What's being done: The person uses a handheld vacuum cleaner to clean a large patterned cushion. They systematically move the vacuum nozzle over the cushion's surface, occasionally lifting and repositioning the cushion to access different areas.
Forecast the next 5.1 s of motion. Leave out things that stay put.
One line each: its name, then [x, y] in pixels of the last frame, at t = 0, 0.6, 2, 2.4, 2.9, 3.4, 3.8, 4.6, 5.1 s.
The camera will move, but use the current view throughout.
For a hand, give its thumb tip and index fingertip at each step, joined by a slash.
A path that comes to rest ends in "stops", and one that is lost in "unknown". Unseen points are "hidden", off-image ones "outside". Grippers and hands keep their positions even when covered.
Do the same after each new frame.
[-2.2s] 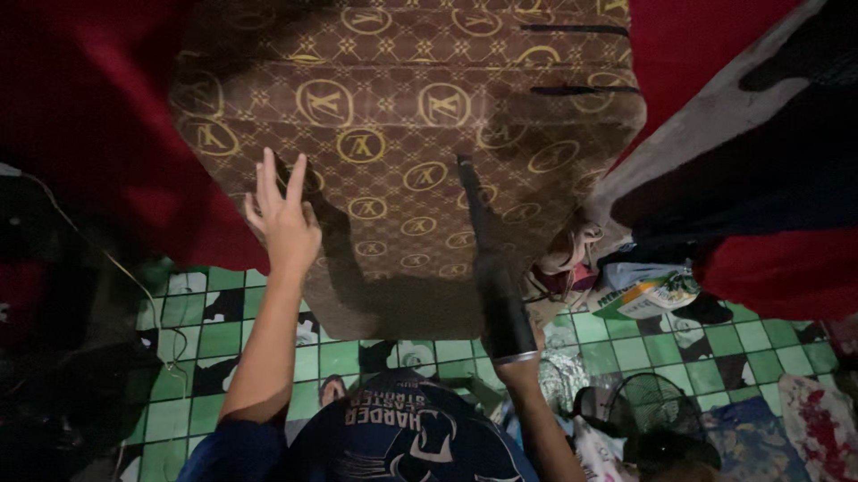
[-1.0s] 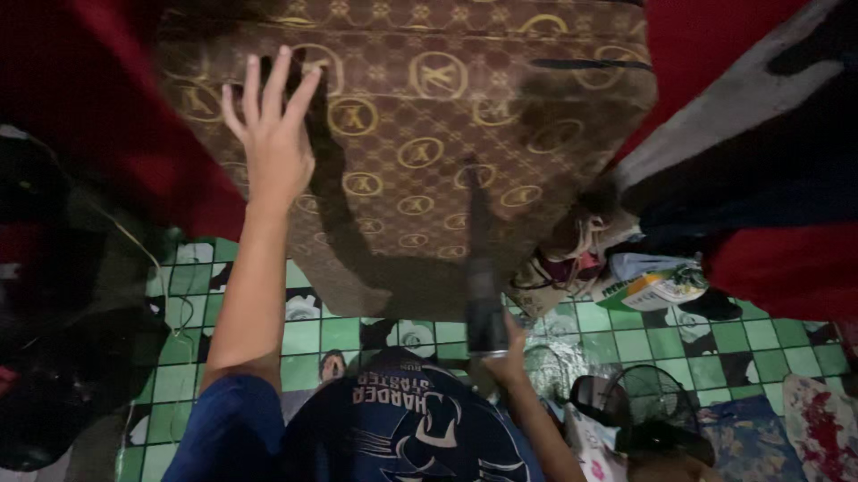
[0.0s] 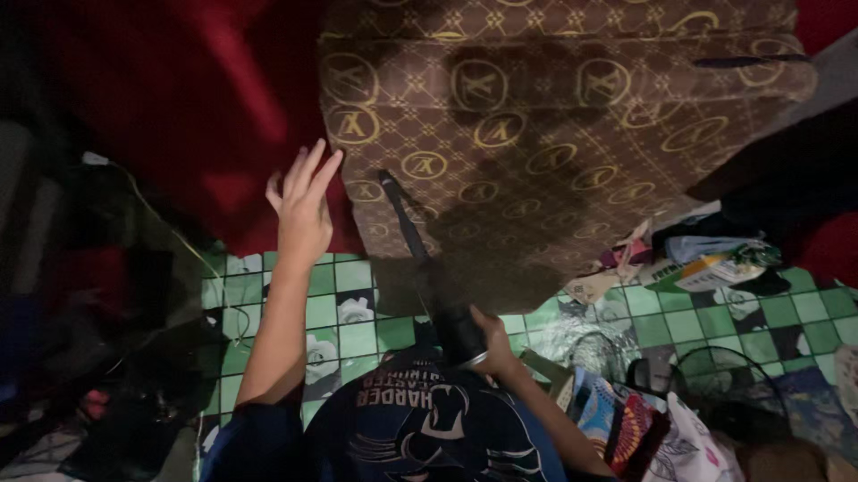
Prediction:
black handheld vacuum cleaner: [434, 284] [595, 276] [490, 298] [419, 299] [539, 293] [638, 280] [610, 292] [425, 301] [518, 303]
left hand: [317, 198]/[339, 154] [432, 221]/[468, 176] [337, 241]/[337, 197] [329, 240]/[334, 197] [395, 238]/[397, 196] [458, 246]/[471, 196] [444, 250]/[460, 199] [342, 250]/[346, 207] [367, 239]/[352, 197]
right hand: [454, 352]/[463, 312] [590, 323]/[595, 309] [495, 364]/[498, 328] [456, 364]/[452, 319] [550, 343]/[556, 313] [639, 333]/[651, 320] [613, 340]/[610, 333] [457, 361]/[452, 317] [532, 349]/[538, 322]

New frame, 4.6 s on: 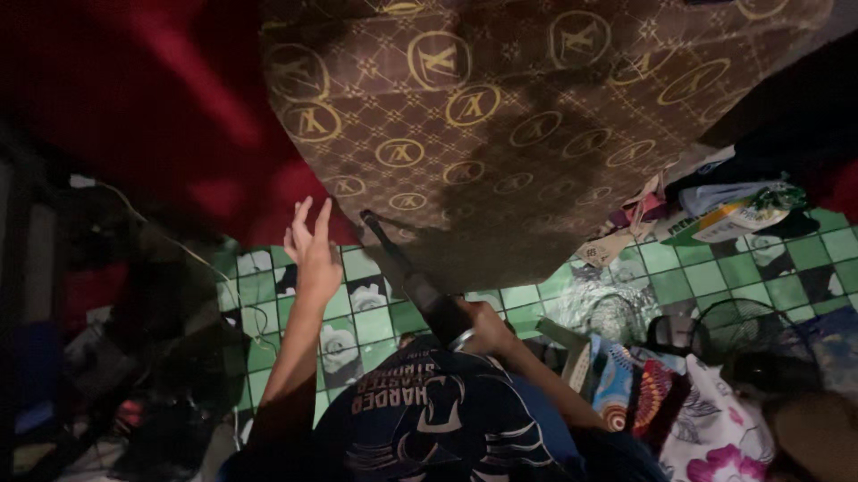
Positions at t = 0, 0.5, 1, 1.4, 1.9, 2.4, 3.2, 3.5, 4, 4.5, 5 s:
black handheld vacuum cleaner: [421, 289] [515, 282] [644, 267] [599, 275] [437, 293] [418, 259] [414, 278] [412, 229] [432, 253] [467, 273] [536, 219]
left hand: [330, 247]/[328, 203] [354, 233]/[333, 192] [466, 240]/[485, 192] [459, 246]/[479, 198] [343, 282]/[335, 227] [265, 292]/[243, 252] [325, 280]/[310, 236] [341, 292]/[322, 250] [343, 292]/[324, 248] [331, 280]/[335, 236] [358, 264]/[359, 209]
right hand: [458, 346]/[449, 303] [532, 327]/[537, 300] [648, 312]/[657, 297] [604, 326]/[612, 316] [479, 336]/[473, 302] [476, 293]/[470, 261] [450, 285]/[436, 269] [464, 262]/[456, 228] [475, 278]/[471, 257] [511, 287]/[501, 277] [603, 249]/[603, 236]

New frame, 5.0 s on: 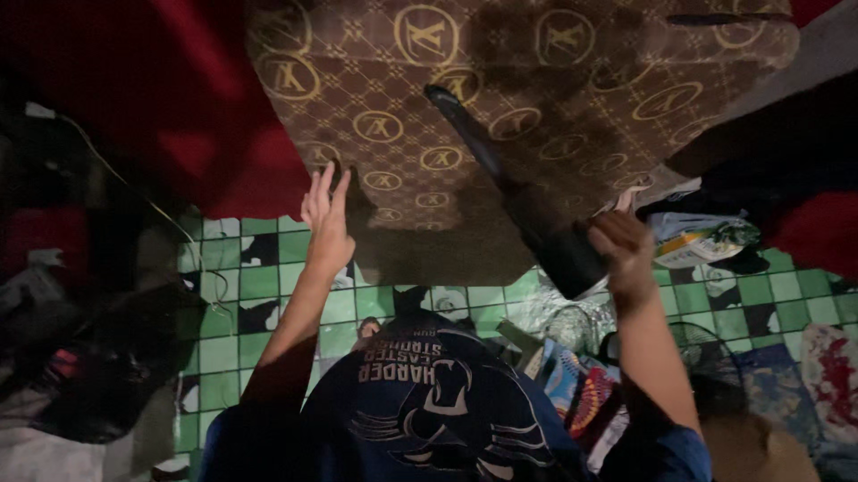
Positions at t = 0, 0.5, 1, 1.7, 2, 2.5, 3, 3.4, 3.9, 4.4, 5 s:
black handheld vacuum cleaner: [526, 208] [481, 250] [543, 183] [524, 250] [549, 245] [602, 180] [530, 243] [598, 215] [672, 233] [569, 262] [691, 220]
left hand: [339, 232]/[348, 173] [369, 252]/[370, 195] [370, 244]/[374, 184] [391, 186]/[420, 137] [380, 201]/[407, 151] [384, 211]/[408, 157] [396, 213]/[417, 158] [404, 189]/[436, 144] [599, 55]/[625, 20] outside [660, 0]/outside
right hand: [587, 244]/[588, 232] [519, 268]/[513, 251] [593, 221]/[599, 192] [555, 286]/[556, 262] [593, 289]/[592, 259] [642, 219]/[664, 211] [565, 274]/[562, 252] [635, 262]/[654, 230] [690, 282]/[702, 280] [589, 307]/[596, 285] [708, 267]/[714, 261]

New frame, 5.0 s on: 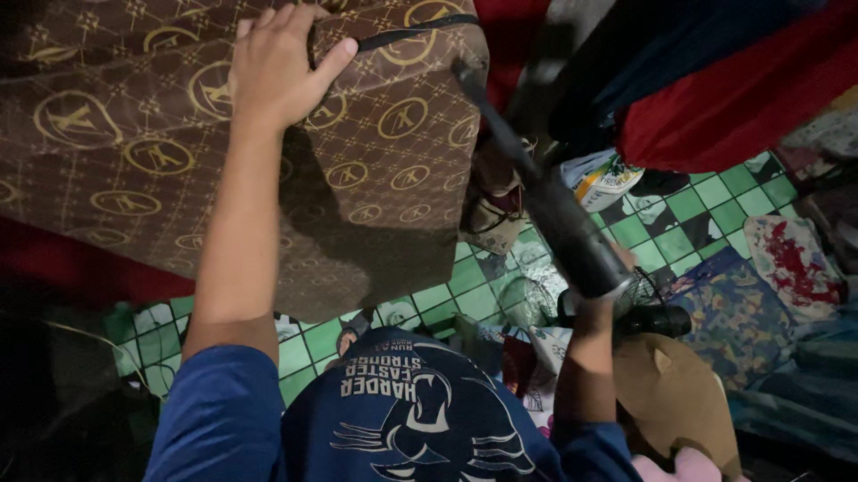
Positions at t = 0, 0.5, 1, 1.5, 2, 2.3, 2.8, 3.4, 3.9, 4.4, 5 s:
black handheld vacuum cleaner: [550, 204] [521, 271] [617, 285] [600, 319] [557, 329] [571, 333] [531, 299] [591, 325] [542, 355] [497, 278] [486, 260]
large brown patterned folding cushion: [228, 158] [255, 160] [254, 189] [263, 220] [233, 252] [238, 260] [256, 257] [275, 267] [265, 263] [248, 246] [182, 215]
left hand: [349, 49]/[317, 15] [345, 131]/[310, 25] [323, 182]/[303, 86] [257, 215]/[257, 126] [236, 259]/[247, 166] [254, 273]/[265, 178] [22, 178]/[78, 152] [10, 173]/[35, 161] [14, 158]/[16, 142] outside [231, 172]/[269, 157]
right hand: [578, 247]/[584, 238] [536, 309]/[548, 311] [658, 355]/[604, 331] [644, 384]/[584, 368] [530, 337]/[540, 322] [561, 338]/[563, 324] [496, 339]/[497, 320] [501, 380]/[504, 349] [475, 369]/[464, 356] [453, 317]/[444, 301] [491, 270]/[489, 259]

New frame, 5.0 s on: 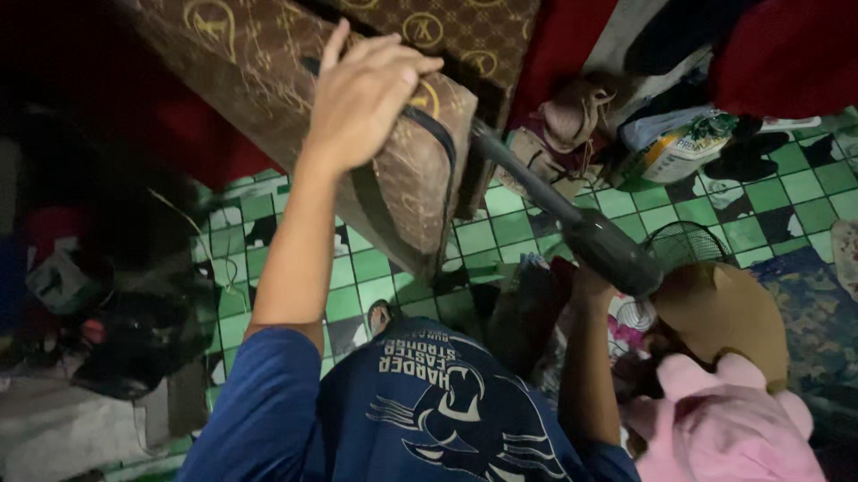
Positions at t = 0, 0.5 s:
black handheld vacuum cleaner: [587, 230] [531, 247]
large brown patterned folding cushion: [335, 107] [351, 126]
left hand: [408, 69]/[434, 64] [328, 28]/[379, 32]
right hand: [590, 242]/[589, 230] [557, 259]/[566, 244]

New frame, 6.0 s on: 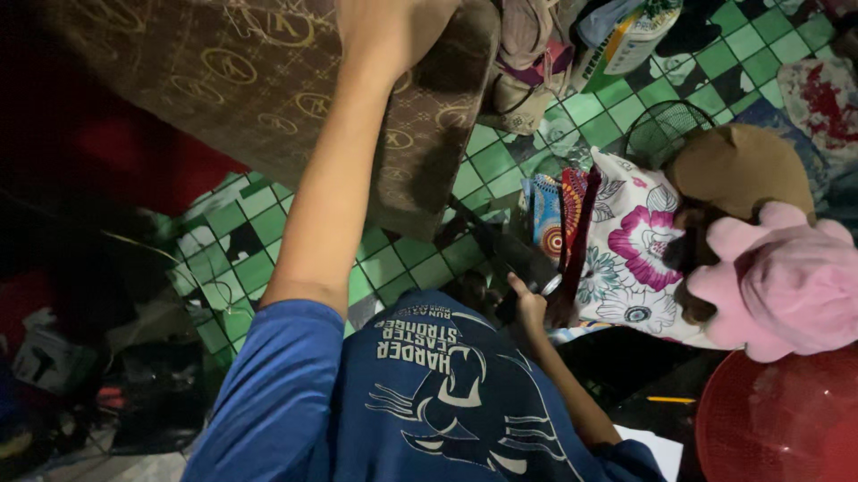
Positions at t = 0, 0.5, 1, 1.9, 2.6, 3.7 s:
black handheld vacuum cleaner: [507, 250] [563, 212] [522, 206] [473, 198] [384, 166] outside
large brown patterned folding cushion: hidden hidden [288, 76] [200, 123] [38, 171] [75, 137]
right hand: [512, 274]/[510, 285] [569, 265]/[560, 273] [528, 242]/[523, 250] [500, 244]/[503, 255] [399, 233]/[399, 225] [420, 43]/[454, 25]

